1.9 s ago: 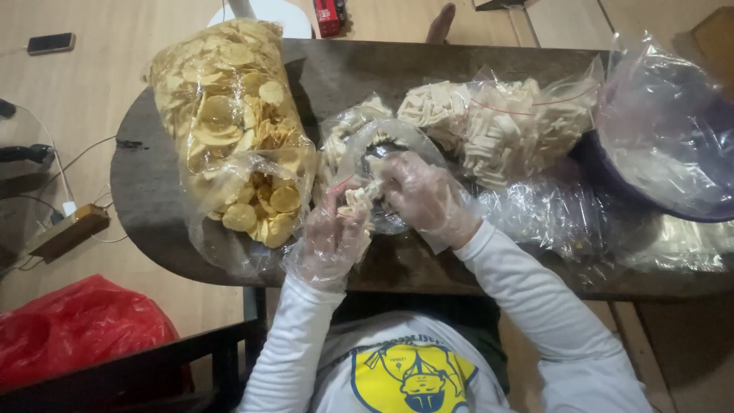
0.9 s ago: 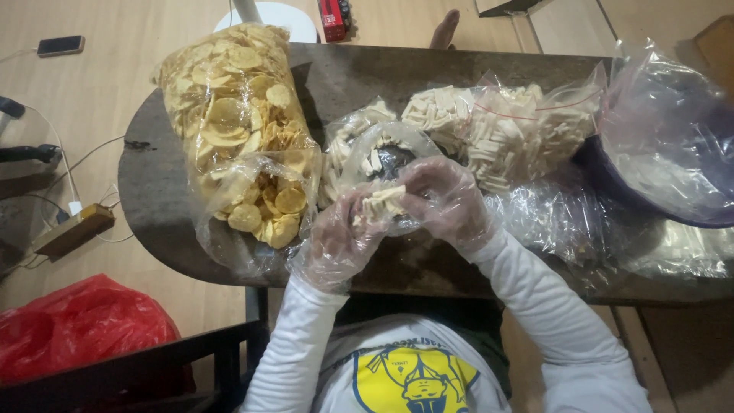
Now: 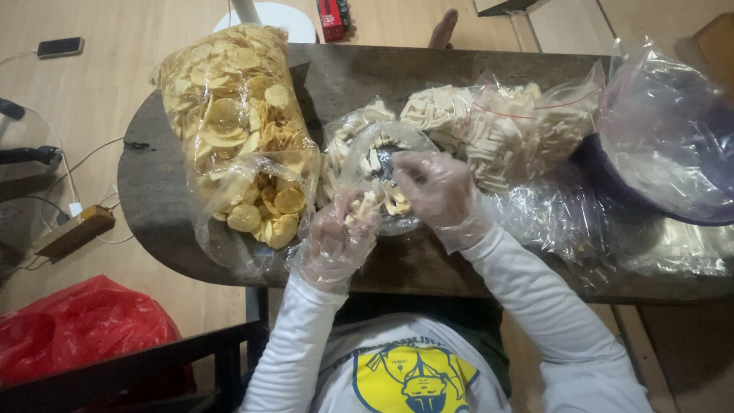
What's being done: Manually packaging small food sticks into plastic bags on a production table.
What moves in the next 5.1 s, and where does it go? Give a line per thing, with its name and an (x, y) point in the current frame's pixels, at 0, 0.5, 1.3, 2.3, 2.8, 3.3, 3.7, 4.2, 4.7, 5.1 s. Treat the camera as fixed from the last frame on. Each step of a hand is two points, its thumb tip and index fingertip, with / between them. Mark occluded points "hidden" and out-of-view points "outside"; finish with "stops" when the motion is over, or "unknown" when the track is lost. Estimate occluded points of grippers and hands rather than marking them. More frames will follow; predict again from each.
left hand: (374, 207)/(374, 209) (366, 195)/(367, 193) (369, 199)/(371, 191) (383, 209)/(383, 205) (391, 226)/(360, 193) (365, 213)/(358, 175) (404, 231)/(370, 180) (396, 224)/(365, 182) (390, 221)/(363, 185) (387, 215)/(363, 184)
right hand: (391, 172)/(391, 167) (374, 211)/(384, 199) (377, 209)/(377, 185) (405, 188)/(405, 168) (381, 212)/(380, 207) (417, 167)/(412, 167) (383, 200)/(392, 179) (381, 183)/(379, 162) (395, 181)/(396, 181) (388, 197)/(400, 186)

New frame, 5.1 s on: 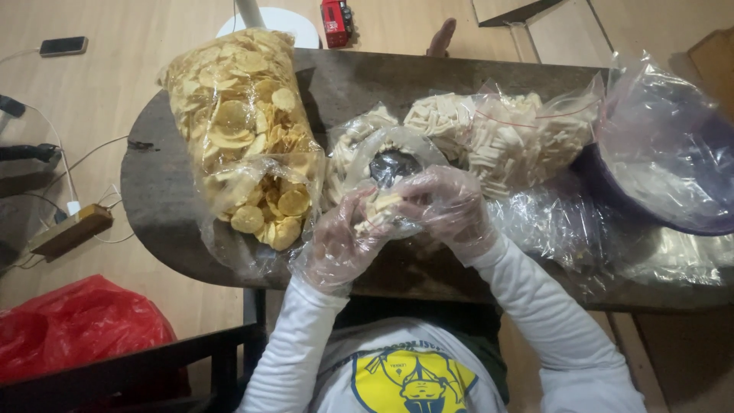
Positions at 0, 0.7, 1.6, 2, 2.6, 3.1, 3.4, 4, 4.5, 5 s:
small clear plastic bag of food sticks: (376, 215) (370, 223) (370, 222) (369, 226) (367, 222) (366, 217) (366, 218) (374, 222) (368, 228) (370, 227)
left hand: (391, 219)/(367, 187) (393, 224)/(377, 201) (404, 225)/(376, 214) (404, 240)/(371, 192) (386, 226)/(373, 196) (379, 208)/(359, 183) (390, 215)/(373, 186) (394, 214)/(377, 196) (384, 230)/(379, 188) (407, 231)/(374, 195)
right hand: (393, 200)/(405, 190) (390, 212)/(393, 203) (413, 167)/(426, 188) (390, 206)/(393, 175) (394, 201)/(396, 193) (401, 179)/(405, 168) (401, 168)/(406, 160) (393, 196)/(394, 175) (392, 218)/(387, 225) (398, 231)/(393, 230)

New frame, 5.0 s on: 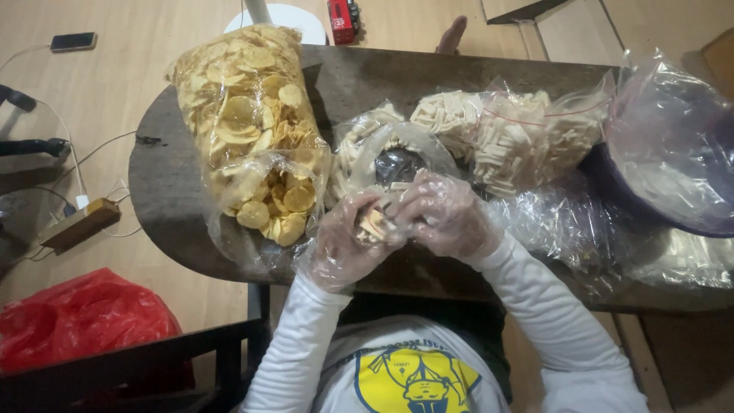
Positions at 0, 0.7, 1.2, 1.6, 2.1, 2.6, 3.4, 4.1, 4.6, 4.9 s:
small clear plastic bag of food sticks: (376, 224) (390, 231) (420, 223) (427, 215) (416, 212) (394, 223) (393, 221) (389, 226) (388, 233) (389, 233)
left hand: (413, 228)/(381, 192) (413, 246)/(383, 191) (407, 233)/(394, 204) (407, 224)/(402, 211) (422, 262)/(396, 184) (422, 247)/(392, 200) (387, 220)/(395, 217) (406, 238)/(389, 205) stops
right hand: (404, 228)/(399, 227) (418, 227)/(417, 222) (445, 192)/(437, 197) (468, 171)/(450, 185) (467, 184)/(441, 190) (443, 199)/(418, 193) (439, 200)/(421, 195) (397, 214)/(395, 185) (403, 218)/(398, 198) (404, 224)/(397, 204)

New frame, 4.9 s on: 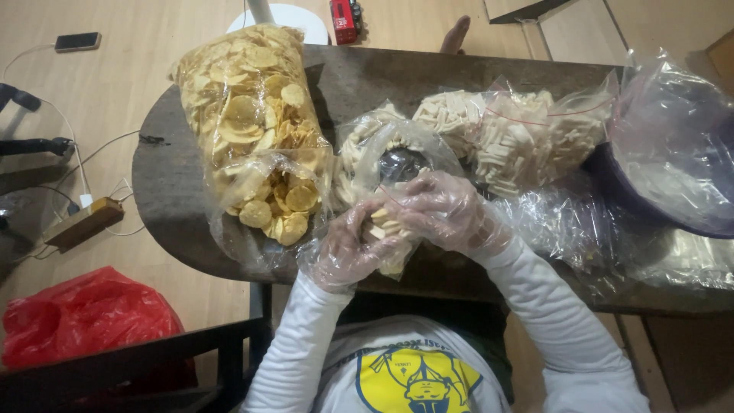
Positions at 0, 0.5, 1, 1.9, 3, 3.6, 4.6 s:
small clear plastic bag of food sticks: (390, 233) (390, 236) (389, 238) (383, 230) (369, 238) stops
left hand: (402, 240)/(386, 202) (399, 238)/(390, 205) (400, 236)/(393, 205) (426, 255)/(369, 187) (387, 240)/(365, 204) (388, 235)/(396, 235) (385, 239)/(390, 242)
right hand: (405, 224)/(398, 204) (403, 232)/(393, 211) (410, 220)/(404, 211) (436, 241)/(393, 208) (411, 201)/(418, 205) (402, 188)/(402, 176) (392, 225)/(383, 211)

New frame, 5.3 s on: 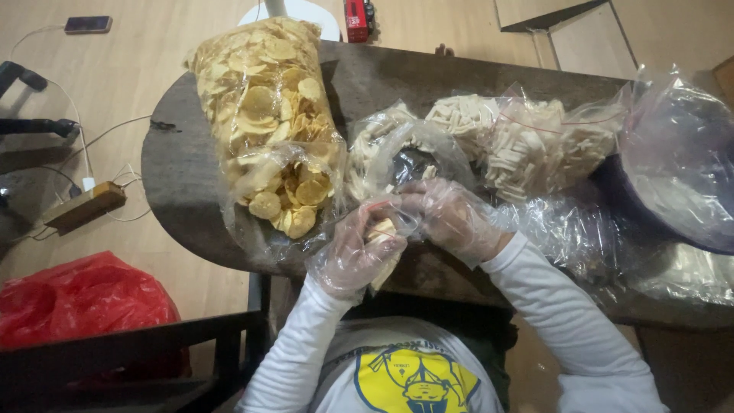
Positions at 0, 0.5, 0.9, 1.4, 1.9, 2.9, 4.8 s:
small clear plastic bag of food sticks: (383, 239) (385, 240) (384, 239) (385, 237) (385, 239) (387, 237) (396, 229)
left hand: (398, 237)/(372, 205) (401, 239)/(373, 205) (405, 236)/(375, 202) (404, 236)/(398, 230) (405, 233)/(394, 220) (414, 236)/(403, 204) (427, 232)/(431, 210)
right hand: (405, 223)/(399, 205) (406, 211)/(404, 198) (427, 214)/(399, 195) (422, 202)/(399, 185) (398, 217)/(401, 185) (417, 185)/(420, 171) (453, 209)/(430, 202)

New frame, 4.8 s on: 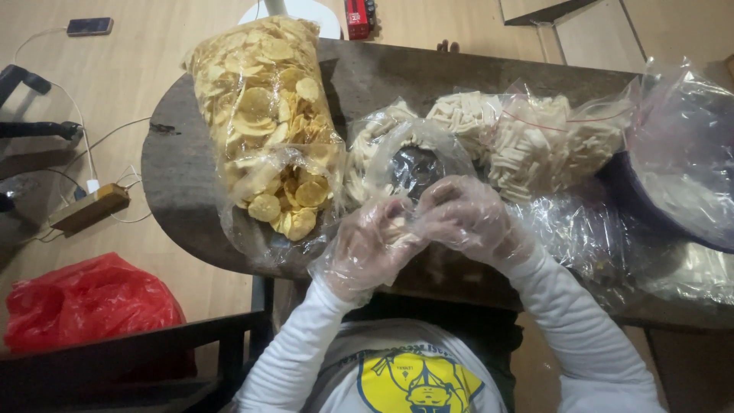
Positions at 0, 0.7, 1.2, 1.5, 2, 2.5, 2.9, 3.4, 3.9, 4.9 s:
left hand: (426, 235)/(430, 212) (408, 240)/(369, 204) (413, 248)/(387, 207) (406, 242)/(371, 209) (413, 246)/(376, 208) (412, 250)/(383, 207) (415, 250)/(389, 209) (424, 249)/(399, 208) (420, 248)/(395, 212) (431, 249)/(405, 212)
right hand: (453, 211)/(429, 203) (428, 216)/(420, 198) (423, 202)/(422, 185) (417, 186)/(419, 183) (396, 217)/(388, 190) (392, 212)/(392, 200) (397, 198)/(402, 195) (423, 195)/(426, 173) (440, 215)/(425, 205) (425, 245)/(408, 235)

